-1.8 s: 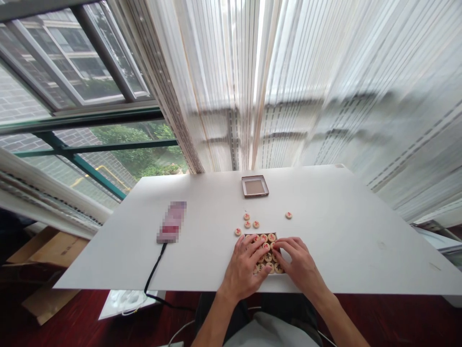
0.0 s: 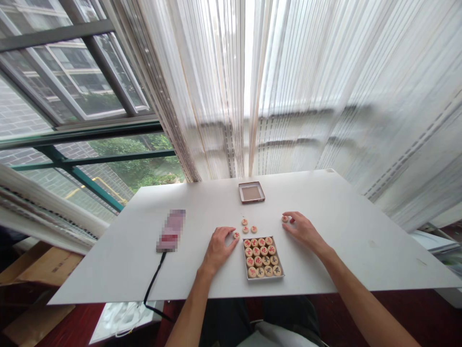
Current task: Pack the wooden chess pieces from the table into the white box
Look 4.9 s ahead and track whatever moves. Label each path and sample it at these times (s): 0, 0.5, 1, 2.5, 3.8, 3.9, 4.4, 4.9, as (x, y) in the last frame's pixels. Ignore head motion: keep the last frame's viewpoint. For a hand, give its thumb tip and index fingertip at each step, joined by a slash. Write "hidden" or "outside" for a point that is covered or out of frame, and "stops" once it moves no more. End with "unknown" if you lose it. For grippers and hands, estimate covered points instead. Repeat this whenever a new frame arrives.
round wooden chess piece with red character: (285, 219) (280, 232) (264, 250) stops
left hand: (238, 238)/(237, 230) (240, 238)/(241, 231) (267, 253)/(266, 248) (259, 255)/(260, 249) (266, 257)/(267, 251) (267, 260)/(267, 250) (260, 258)/(260, 246) (259, 260)/(269, 253)
right hand: (285, 223)/(283, 216) (284, 235)/(281, 228) (271, 257)/(263, 249) (272, 256)/(270, 247) (270, 261)/(266, 252) (270, 263)/(266, 252) (275, 253)/(271, 246) (278, 253)/(275, 250)

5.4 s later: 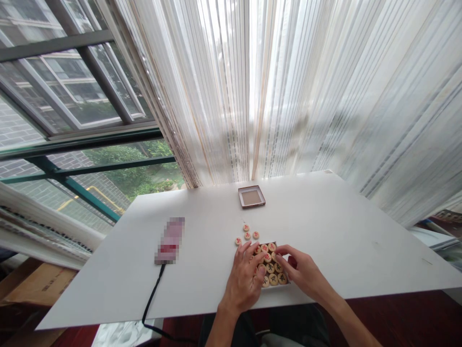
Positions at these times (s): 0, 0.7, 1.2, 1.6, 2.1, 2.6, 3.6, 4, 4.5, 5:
round wooden chess piece with red character: (267, 257) (267, 256) (274, 258) (274, 257) (273, 257) (271, 255) (269, 268) stops
left hand: (262, 268)/(268, 254) (254, 260)/(261, 248) (274, 264)/(275, 254) (277, 263)/(276, 254) (275, 262)/(276, 253) (267, 261)/(270, 251) (255, 275)/(264, 267) (255, 275)/(265, 267) (255, 275)/(265, 268) (258, 278)/(269, 268)
right hand: (277, 256)/(273, 253) (281, 255)/(275, 250) (276, 264)/(270, 252) (278, 262)/(272, 251) (279, 261)/(272, 252) (277, 259)/(270, 249) (271, 264)/(272, 270) (272, 263)/(273, 269) (273, 270)/(272, 273) (275, 270)/(275, 273)

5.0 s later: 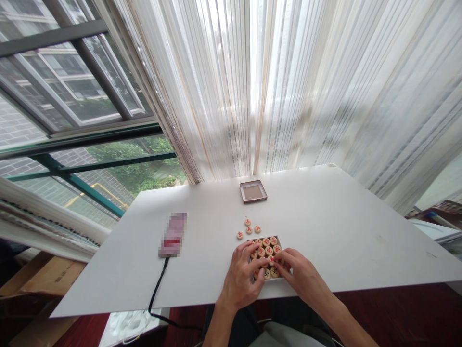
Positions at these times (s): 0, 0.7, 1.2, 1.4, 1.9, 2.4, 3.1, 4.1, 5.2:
round wooden chess piece with red character: (248, 223) (248, 223) (248, 223) (248, 223) (248, 223) (248, 221) (248, 223) (248, 220) (259, 211)
left hand: (260, 271)/(270, 261) (240, 247)/(244, 239) (239, 237)/(240, 232) (238, 237)/(241, 230) (243, 225)/(247, 219) (252, 229)/(251, 221) (247, 220)/(248, 219) (248, 218)/(248, 217) (260, 216)/(260, 209)
right hand: (277, 263)/(277, 266) (298, 245)/(293, 241) (298, 245)/(294, 243) (298, 245)/(294, 243) (298, 246)/(294, 243) (298, 245)/(293, 243) (258, 225)/(258, 222) (262, 215)/(260, 218) (261, 212)/(259, 212)

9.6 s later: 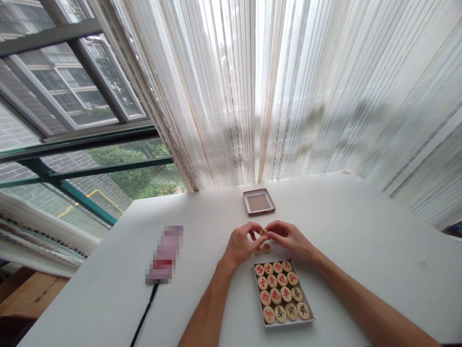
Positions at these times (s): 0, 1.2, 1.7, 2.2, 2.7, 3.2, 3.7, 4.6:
round wooden chess piece with red character: (264, 233) (287, 301) (279, 314) stops
round wooden chess piece with red character: (266, 248) (266, 248) (266, 248) (266, 248) (266, 248) (266, 247) (269, 239) (271, 234)
round wooden chess piece with red character: hidden (248, 254) (248, 254) (248, 254) (248, 254) (246, 250) (253, 241) (253, 239)
round wooden chess piece with red character: (257, 250) (257, 250) (257, 250) (257, 250) (257, 250) (257, 250) (260, 240) (263, 238)
left hand: (266, 238)/(263, 232) (294, 308)/(288, 300) (288, 311)/(285, 308) (278, 298)/(279, 297) (260, 242)/(260, 238) (258, 258)/(256, 245) (264, 244)/(263, 237) (260, 241)/(259, 231)
right hand: (268, 235)/(264, 232) (276, 228)/(274, 229) (275, 228)/(272, 230) (275, 229)/(272, 231) (270, 239)/(268, 236) (267, 250)/(265, 242) (269, 241)/(267, 236) (272, 238)/(269, 229)

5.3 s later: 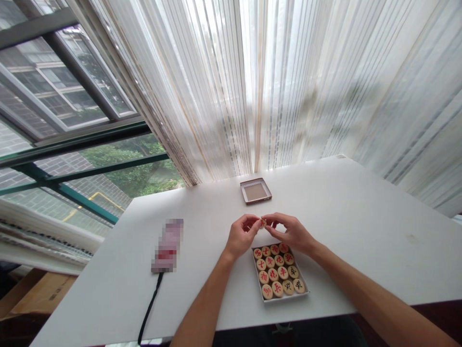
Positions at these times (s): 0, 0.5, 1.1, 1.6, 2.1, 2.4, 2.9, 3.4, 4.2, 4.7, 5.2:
left hand: (261, 222)/(260, 221) (264, 226)/(262, 218) (264, 226)/(262, 218) (264, 226)/(262, 219) (264, 227)/(264, 219) (266, 229)/(265, 221) (267, 230)/(267, 222) (264, 227)/(263, 220) (267, 229)/(265, 221) (255, 229)/(256, 218) (255, 231)/(255, 221)

